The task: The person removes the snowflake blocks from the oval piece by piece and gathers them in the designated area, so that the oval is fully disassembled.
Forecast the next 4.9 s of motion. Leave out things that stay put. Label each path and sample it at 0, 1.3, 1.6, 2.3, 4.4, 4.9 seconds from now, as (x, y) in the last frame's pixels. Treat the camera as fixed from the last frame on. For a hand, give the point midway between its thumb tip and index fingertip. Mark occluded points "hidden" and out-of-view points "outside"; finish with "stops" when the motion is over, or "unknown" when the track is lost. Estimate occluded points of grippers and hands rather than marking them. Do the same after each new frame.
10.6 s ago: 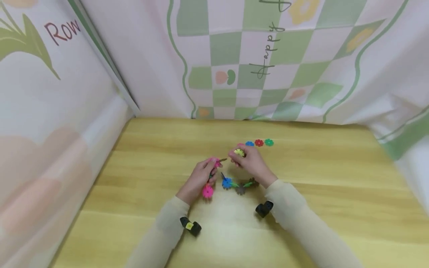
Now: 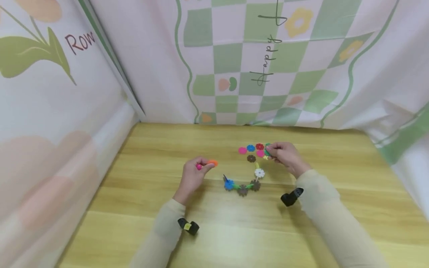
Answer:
green snowflake block: (269, 152) (277, 160) stops
orange snowflake block: (213, 162) (224, 169) (228, 166) (240, 159) stops
pink snowflake block: (199, 167) (209, 170) (211, 170) (203, 170) (284, 152) (285, 151)
chain of linked snowflake blocks: (251, 186) (251, 186) (251, 186) (251, 186) (253, 188) (244, 178)
left hand: (222, 165) (233, 170) (233, 169) (219, 165) (237, 184) (241, 180)
right hand: (275, 149) (242, 165) (240, 161) (253, 156) (297, 157) (254, 171)

